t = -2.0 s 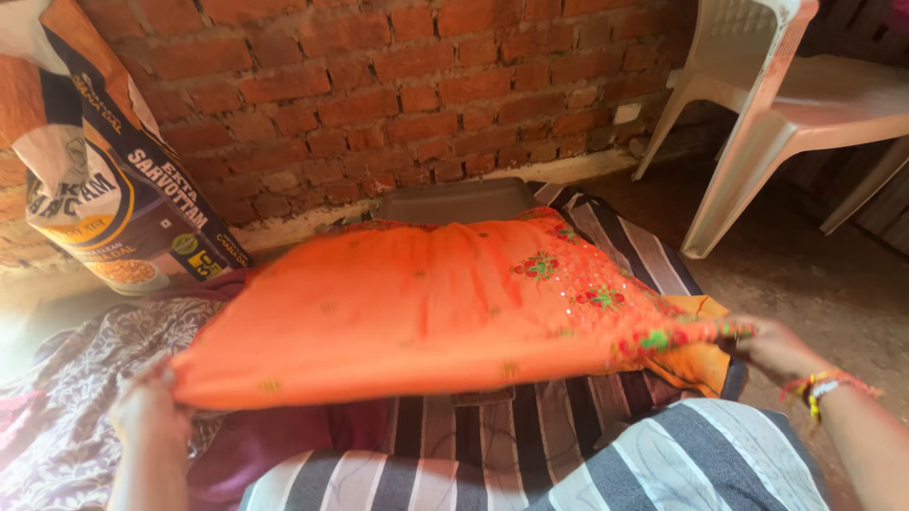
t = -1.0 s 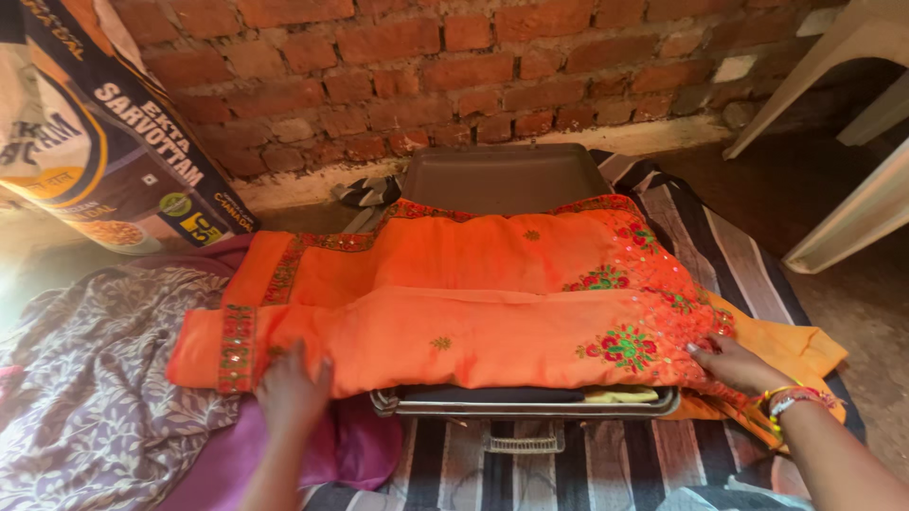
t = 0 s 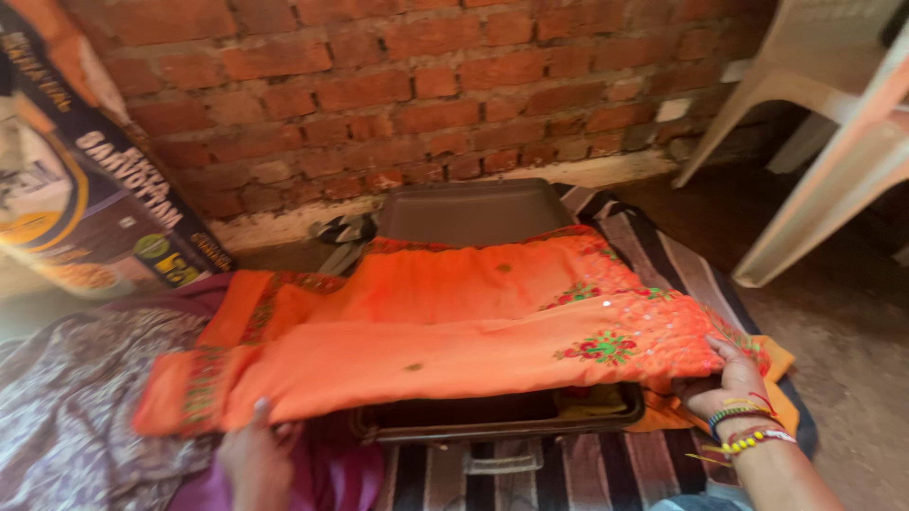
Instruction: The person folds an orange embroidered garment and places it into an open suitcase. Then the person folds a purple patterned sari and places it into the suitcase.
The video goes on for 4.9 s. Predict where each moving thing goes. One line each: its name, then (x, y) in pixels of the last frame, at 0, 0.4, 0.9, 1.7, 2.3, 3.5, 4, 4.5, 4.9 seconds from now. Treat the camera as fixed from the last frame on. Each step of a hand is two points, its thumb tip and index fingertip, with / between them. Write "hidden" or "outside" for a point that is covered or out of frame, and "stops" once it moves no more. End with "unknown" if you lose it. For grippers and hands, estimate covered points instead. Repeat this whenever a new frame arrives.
orange embroidered garment: (454, 334) (452, 336) (486, 343) (512, 334) (510, 310) (501, 343) (435, 340) (414, 349) (431, 358)
left hand: (267, 405)/(263, 409) (275, 377)/(258, 379) (576, 237)/(555, 215) (600, 270)/(595, 244) (656, 250)/(662, 242) (677, 405)/(701, 356) (650, 398)/(657, 359) (476, 336)/(487, 320) (338, 277)/(322, 259)
right hand: (709, 338)/(698, 331) (682, 355)/(679, 357) (695, 343)/(699, 356) (694, 340)/(702, 353) (704, 334)/(693, 335) (709, 325)/(711, 332) (712, 308)/(773, 319) (562, 376)/(578, 316) (586, 377)/(585, 348)

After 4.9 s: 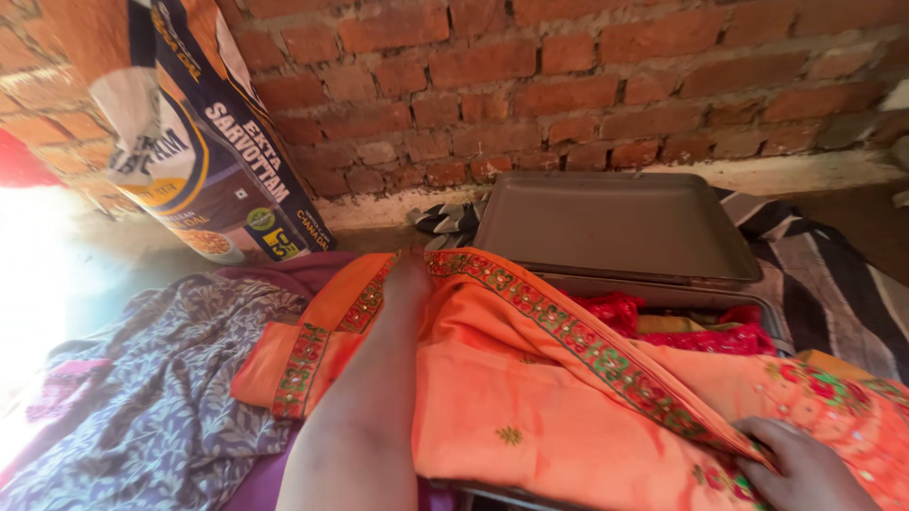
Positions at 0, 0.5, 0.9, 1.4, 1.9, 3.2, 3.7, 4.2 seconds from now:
orange embroidered garment: (525, 390) (528, 382) (514, 385) (506, 393) (549, 414) (565, 405) (613, 402) (627, 402)
left hand: (434, 278)/(420, 256) (441, 275)/(433, 270) (401, 269)/(399, 267) (288, 416)/(290, 376) (332, 406)/(321, 375) (736, 500)/(705, 426) outside/(790, 429) (812, 362)/(781, 349)
right hand: (733, 464)/(734, 423) (599, 367)/(627, 317) (585, 367)/(577, 343) (582, 464)/(566, 434) outside/(656, 493) outside/(869, 391) outside outside

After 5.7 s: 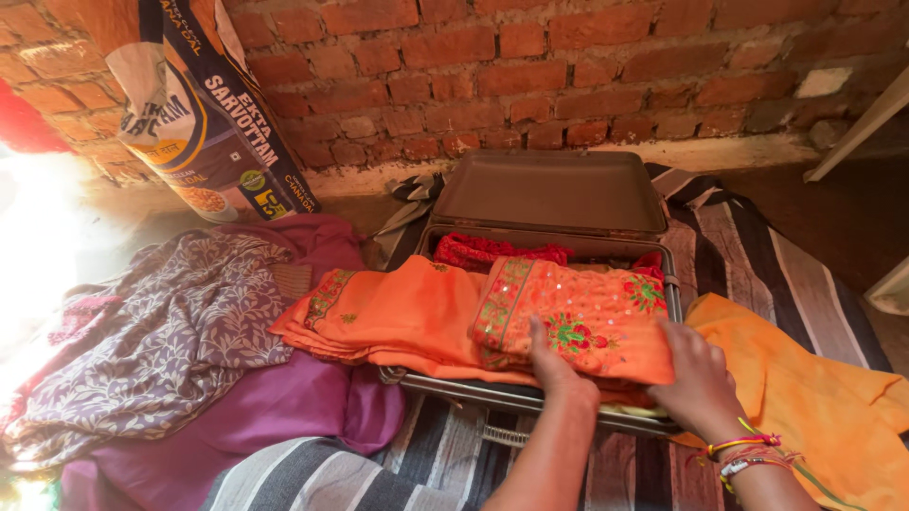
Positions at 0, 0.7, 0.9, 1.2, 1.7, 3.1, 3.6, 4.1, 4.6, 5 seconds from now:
orange embroidered garment: (490, 315) (480, 320) (480, 318) (479, 311) (511, 308) (539, 319) (544, 318) (530, 329) (563, 333) (573, 333)
left hand: (533, 314)/(557, 310) (491, 328)/(499, 332) (500, 320)/(493, 329) (591, 355)/(539, 315) (554, 346)/(558, 298) (591, 376)/(593, 322) (587, 323)/(576, 336) (661, 334)/(636, 303) (385, 324)/(389, 350) (417, 307)/(389, 299)
right hand: (654, 392)/(666, 318) (639, 389)/(631, 320) (644, 383)/(624, 320) (656, 357)/(631, 318) (711, 321)/(683, 275) (733, 338)/(753, 348) (604, 377)/(640, 299) (636, 332)/(647, 340) (685, 313)/(686, 302) (705, 309)/(699, 295)

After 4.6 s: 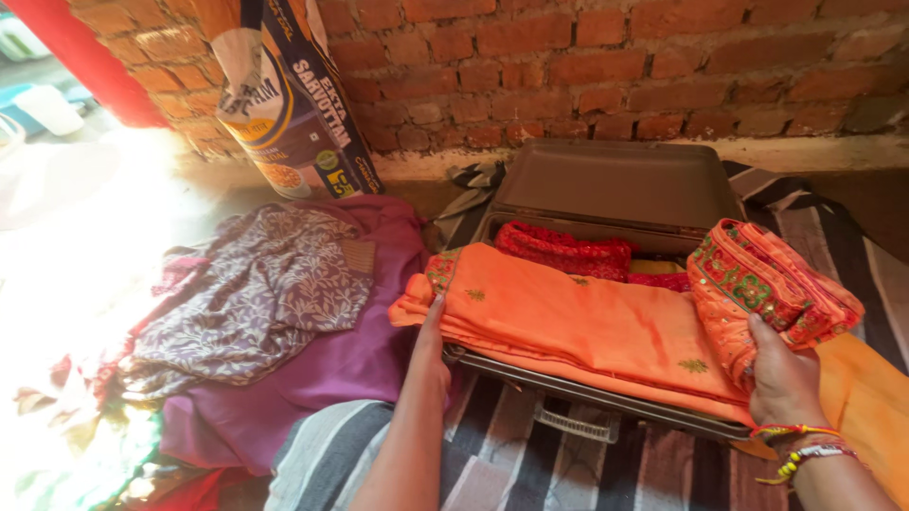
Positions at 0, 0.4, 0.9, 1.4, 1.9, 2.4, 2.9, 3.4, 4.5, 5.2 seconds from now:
orange embroidered garment: (618, 324) (629, 325) (672, 325) (663, 327) (809, 333) (824, 339) (722, 324) (707, 320) (659, 295) (661, 295)
left hand: (439, 298)/(438, 325) (472, 284)/(445, 275) (538, 279)/(514, 245) (487, 276)/(473, 254) (755, 289)/(724, 241) (787, 414)/(804, 347) (658, 388)/(653, 394) (629, 301)/(615, 322) (672, 339)/(666, 337) (677, 374)/(669, 370)
right hand: (755, 316)/(757, 305) (778, 314)/(772, 298) (845, 305)/(811, 288) (840, 309)/(808, 293) outside outside (625, 362)/(644, 320) (789, 334)/(769, 342) (717, 304)/(728, 299) (691, 342)/(713, 290)

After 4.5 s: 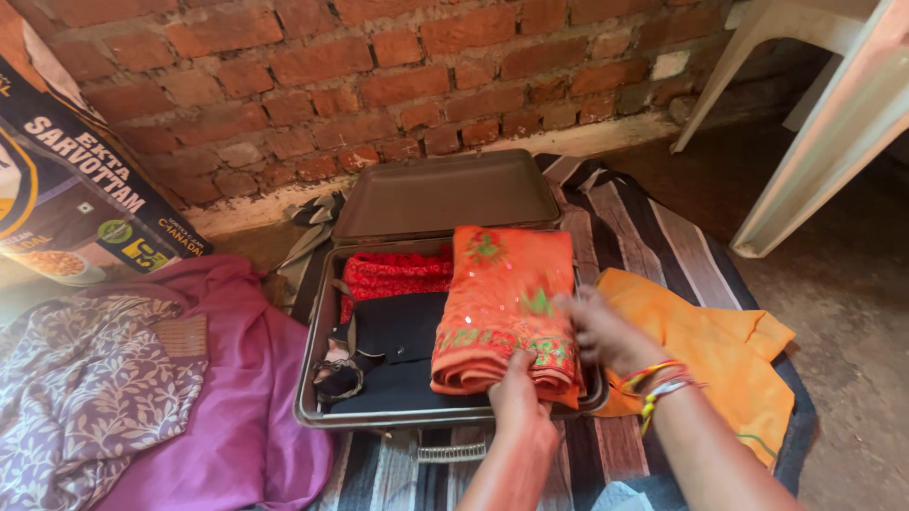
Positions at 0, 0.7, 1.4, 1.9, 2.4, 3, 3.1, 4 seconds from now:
left hand: (527, 345)/(524, 343) (532, 384)/(527, 381) (413, 378)/(397, 350) (273, 338)/(261, 314) (559, 253)/(543, 225) (554, 270)/(531, 249) (557, 279)/(532, 249) (521, 337)/(504, 301)
right hand: (556, 300)/(567, 291) (546, 341)/(551, 288) (527, 365)/(542, 309) (519, 368)/(555, 296) (523, 365)/(533, 322) (523, 360)/(533, 321) (522, 365)/(534, 323) (520, 362)/(527, 317)

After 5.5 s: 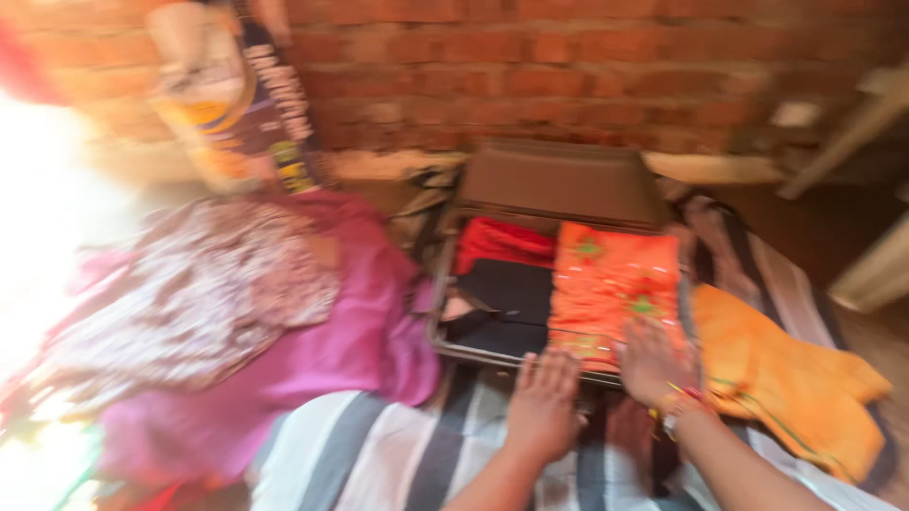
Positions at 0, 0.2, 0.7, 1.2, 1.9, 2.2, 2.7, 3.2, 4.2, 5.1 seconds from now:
purple leaf-patterned sari: (199, 298) (199, 298) (199, 298) (246, 334) (235, 324) (266, 340) (271, 342) (266, 338) (252, 343) (276, 339)
left hand: (583, 421)/(572, 354) (576, 428)/(568, 365) (347, 321)/(346, 322) (328, 337)/(310, 339) (438, 322)/(437, 324) (583, 389)/(584, 367) (521, 348)/(519, 355) (498, 333)/(483, 316) (558, 367)/(555, 370) (468, 331)/(456, 286)
right hand: (618, 351)/(631, 323) (586, 363)/(613, 332) (442, 401)/(448, 351) (411, 406)/(400, 361) (508, 410)/(500, 369) (565, 421)/(559, 401) (595, 366)/(581, 371) (593, 381)/(583, 391) (608, 386)/(594, 354) (611, 382)/(605, 366)

